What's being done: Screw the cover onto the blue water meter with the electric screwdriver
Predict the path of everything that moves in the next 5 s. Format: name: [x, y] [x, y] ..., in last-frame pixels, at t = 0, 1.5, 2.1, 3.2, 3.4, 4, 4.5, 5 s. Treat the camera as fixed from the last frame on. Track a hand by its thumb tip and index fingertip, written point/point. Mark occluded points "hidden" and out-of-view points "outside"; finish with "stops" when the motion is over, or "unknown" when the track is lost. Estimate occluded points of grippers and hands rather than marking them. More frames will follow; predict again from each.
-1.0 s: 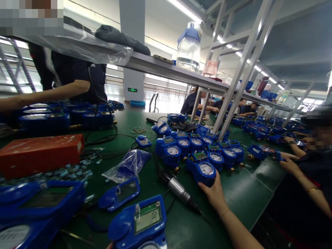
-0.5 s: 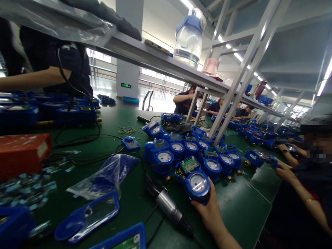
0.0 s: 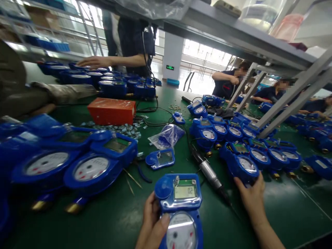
blue water meter with display cover: [179, 216] [176, 232] [176, 237] stops
blue water meter with exposed circuit board: [240, 163] [195, 173] stops
silver and black electric screwdriver: [209, 173] hidden outside outside outside outside outside outside
left hand: [167, 211]/[158, 192] [163, 215]/[168, 184] [165, 221]/[168, 184] [165, 219]/[169, 184] [165, 220]/[170, 185] stops

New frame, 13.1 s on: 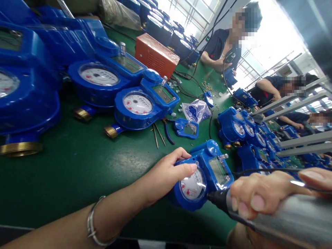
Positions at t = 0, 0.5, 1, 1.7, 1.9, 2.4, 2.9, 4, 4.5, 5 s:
blue water meter with display cover: [200, 177] [202, 176] [201, 177] [201, 177] [202, 177] [201, 177] [201, 177] [202, 169] [199, 168] [202, 177]
silver and black electric screwdriver: [317, 220] hidden [292, 207] [297, 208] [293, 209] [293, 214] hidden outside outside [306, 189]
left hand: [196, 167]/[193, 164] [196, 167]/[193, 164] [197, 167]/[194, 164] [197, 166]/[193, 163] [198, 168]/[193, 164] [198, 170]/[193, 165] [199, 170]/[193, 164] [205, 164]/[193, 155] [199, 165]/[191, 155] [196, 168]/[189, 164]

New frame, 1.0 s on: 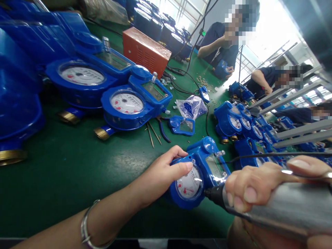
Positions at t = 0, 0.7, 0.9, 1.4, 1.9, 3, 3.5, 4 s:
blue water meter with display cover: [197, 175] [197, 174] [198, 174] [197, 175] [197, 175] [197, 166] [195, 165] [198, 175]
silver and black electric screwdriver: hidden hidden [284, 208] [285, 212] hidden outside outside [300, 181]
left hand: [192, 165]/[189, 162] [192, 164]/[189, 161] [193, 166]/[189, 162] [194, 168]/[189, 163] [194, 168]/[189, 162] [200, 161]/[188, 153] [195, 163]/[186, 154] [191, 166]/[184, 162]

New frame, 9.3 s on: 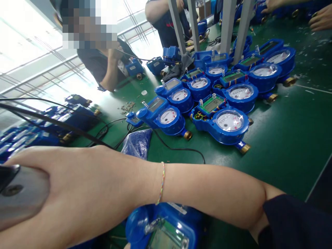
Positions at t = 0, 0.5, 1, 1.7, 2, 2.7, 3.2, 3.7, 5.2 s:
silver and black electric screwdriver: hidden hidden [145, 167] [162, 158] stops

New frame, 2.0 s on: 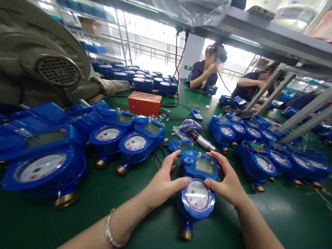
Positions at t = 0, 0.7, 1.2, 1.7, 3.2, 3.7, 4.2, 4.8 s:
blue water meter with display cover: [197, 185] [202, 189] [210, 190] [210, 200] [202, 182] [186, 199] [166, 220] [179, 191]
left hand: [189, 179]/[180, 153] [190, 179]/[186, 159] [202, 193]/[198, 174] [193, 178]/[190, 168] [212, 165]/[196, 145] unknown
right hand: [206, 182]/[211, 154] [217, 199]/[222, 174] [218, 200]/[226, 186] [230, 218]/[228, 196] unknown

